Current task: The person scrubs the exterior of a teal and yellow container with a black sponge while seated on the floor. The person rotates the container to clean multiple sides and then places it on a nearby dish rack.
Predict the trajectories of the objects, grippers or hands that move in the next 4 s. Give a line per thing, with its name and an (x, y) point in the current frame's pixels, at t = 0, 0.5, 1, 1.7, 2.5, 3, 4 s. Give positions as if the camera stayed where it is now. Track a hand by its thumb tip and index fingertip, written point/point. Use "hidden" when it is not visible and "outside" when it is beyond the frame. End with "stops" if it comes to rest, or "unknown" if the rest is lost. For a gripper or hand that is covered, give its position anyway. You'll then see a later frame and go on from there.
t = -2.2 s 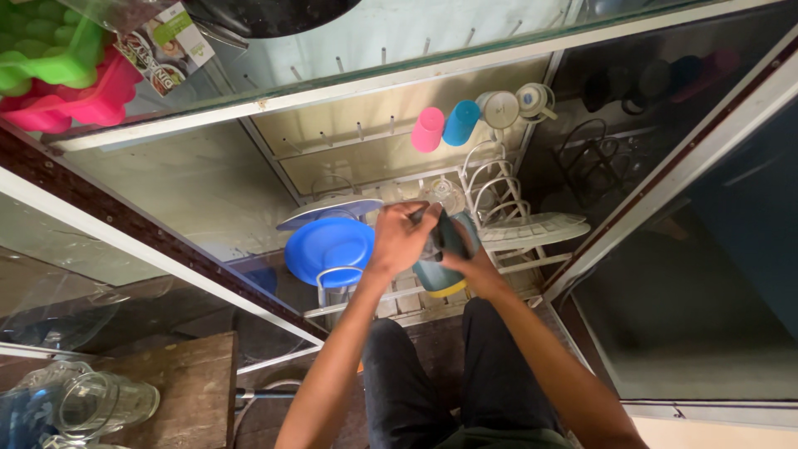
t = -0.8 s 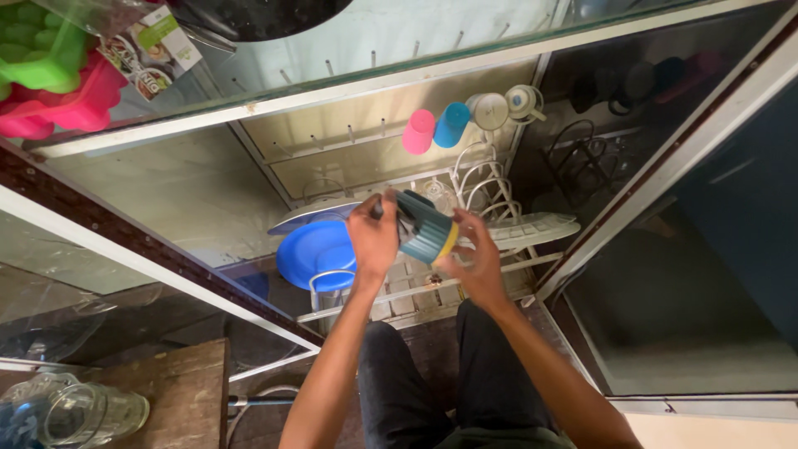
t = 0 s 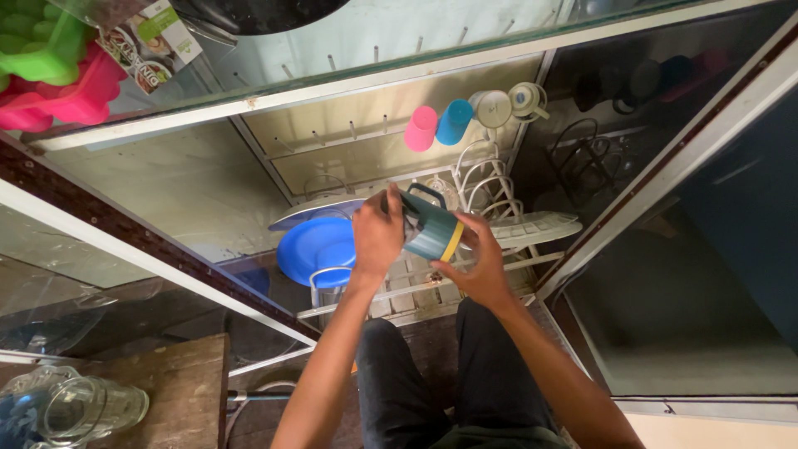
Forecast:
teal mug with yellow base: (431, 229) (445, 226) (431, 230) (437, 229) (448, 229) (456, 244) (443, 242)
black sponge cloth with yellow stripe: (400, 215) (418, 224) (403, 214) (410, 218) (426, 221) stops
left hand: (395, 183)/(398, 201) (424, 198)/(418, 211) (397, 186)/(403, 200) (401, 184)/(404, 204) (429, 193)/(422, 205) (448, 204)/(441, 205) (439, 192)/(432, 206)
right hand: (433, 263)/(457, 214) (481, 218)/(445, 229) (434, 267)/(456, 223) (436, 265)/(463, 218) (449, 243)/(450, 217) (481, 229)/(445, 231) (460, 233)/(436, 232)

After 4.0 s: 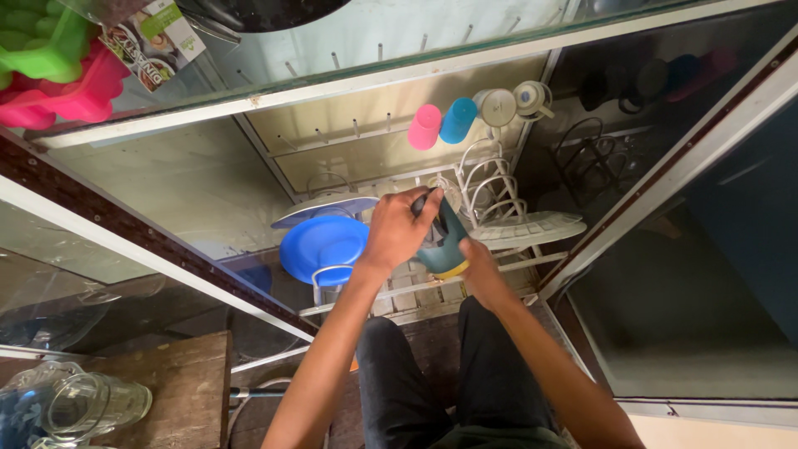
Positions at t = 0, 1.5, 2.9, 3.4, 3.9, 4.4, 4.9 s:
teal mug with yellow base: (444, 242) (459, 238) (453, 219) (459, 211) (451, 239) (457, 225) (444, 241)
black sponge cloth with yellow stripe: (430, 220) (413, 191) (415, 215) (423, 219) (419, 202) (421, 211) (409, 223)
left hand: (440, 192)/(433, 206) (399, 191)/(400, 178) (412, 224)/(389, 182) (420, 233)/(407, 193) (408, 208)/(403, 164) (412, 214)/(392, 176) (392, 200)/(400, 199)
right hand: (461, 233)/(437, 231) (477, 237)/(456, 220) (464, 218)/(452, 205) (475, 206)/(458, 198) (462, 233)/(446, 224) (474, 218)/(451, 214) (452, 243)/(448, 221)

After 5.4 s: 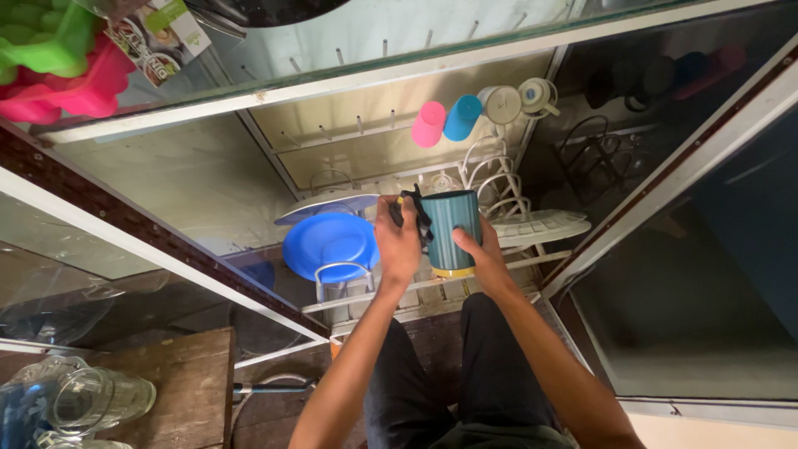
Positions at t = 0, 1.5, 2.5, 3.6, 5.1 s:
teal mug with yellow base: (451, 233) (452, 205) (457, 226) (464, 227) (456, 237)
left hand: (408, 198)/(406, 205) (392, 221)/(419, 205) (408, 199)/(427, 196) (430, 215)/(430, 192) (406, 208)/(422, 203)
right hand: (456, 233)/(452, 212) (442, 231)/(489, 180) (467, 240)/(485, 196) (485, 215)/(464, 207) (463, 262)/(490, 216)

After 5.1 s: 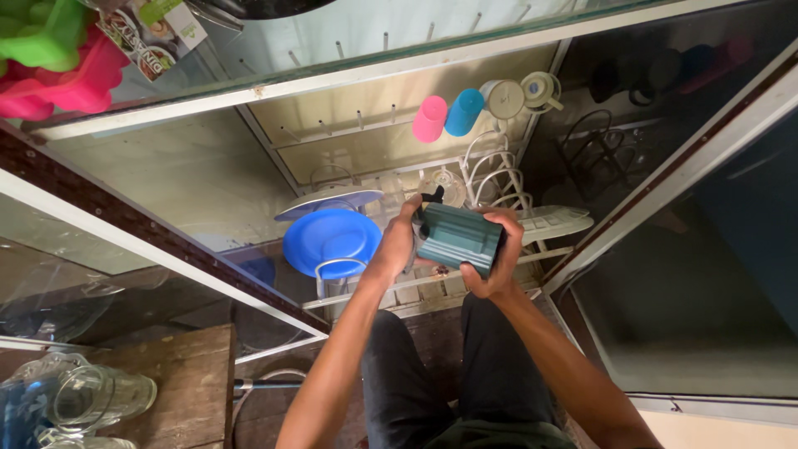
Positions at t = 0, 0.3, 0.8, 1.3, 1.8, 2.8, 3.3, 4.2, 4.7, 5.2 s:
teal mug with yellow base: (458, 237) (465, 225) (456, 231) (460, 224) (449, 234) (443, 200) (452, 212) (445, 196) (446, 216) (456, 196)
black sponge cloth with yellow stripe: (423, 217) (422, 216) (418, 219) (419, 206) (411, 202) (434, 227) (432, 199) (431, 227) (418, 201) (426, 232)
left hand: (407, 207)/(423, 202) (422, 224)/(410, 191) (407, 204)/(421, 199) (415, 201)/(405, 188) (411, 201)/(407, 185) (441, 235)/(401, 201) (438, 214)/(409, 173) (444, 231)/(404, 201) (419, 211)/(396, 189) (429, 241)/(408, 188)
right hand: (464, 262)/(491, 216) (490, 213)/(465, 207) (463, 247)/(484, 203) (475, 217)/(478, 196) (456, 247)/(466, 211) (463, 211)/(460, 186) (463, 212)/(454, 193) (464, 199)/(459, 174) (470, 217)/(453, 193) (492, 195)/(466, 187)

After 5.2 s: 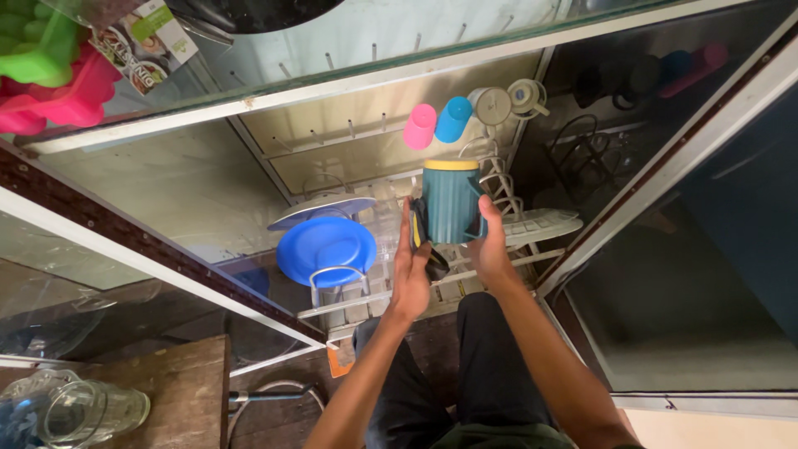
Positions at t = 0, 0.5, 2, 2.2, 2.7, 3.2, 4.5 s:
teal mug with yellow base: (451, 201) (429, 240) (436, 226) (435, 210) (423, 221) (410, 234) (426, 243)
black sponge cloth with yellow stripe: (423, 237) (400, 199) (406, 221) (412, 238) (396, 232) (370, 206) (391, 203)
left hand: (426, 246)/(404, 194) (397, 201)/(372, 162) (408, 231)/(383, 205) (417, 238)/(387, 206) (397, 234)/(373, 202) (369, 204)/(342, 175) (398, 207)/(366, 178)
right hand: (487, 199)/(462, 192) (466, 235)/(439, 229) (454, 229)/(439, 216) (456, 212)/(444, 202) (448, 216)/(433, 209) (439, 227)/(435, 211) (446, 232)/(431, 227)

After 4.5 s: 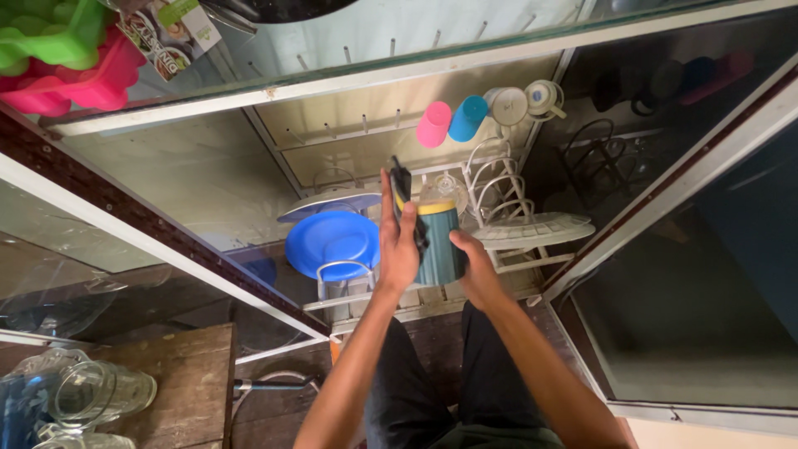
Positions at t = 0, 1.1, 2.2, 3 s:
teal mug with yellow base: (438, 242) (452, 219) (415, 146) (392, 121)
black sponge cloth with yellow stripe: (405, 200) (428, 231) (381, 241) (368, 247)
left hand: (413, 204)/(382, 174) (436, 236)/(407, 203) (364, 240)/(365, 230) (352, 244)/(356, 233)
right hand: (459, 232)/(443, 226) (459, 207)/(452, 194) (409, 162)/(439, 114) (388, 141)/(396, 95)

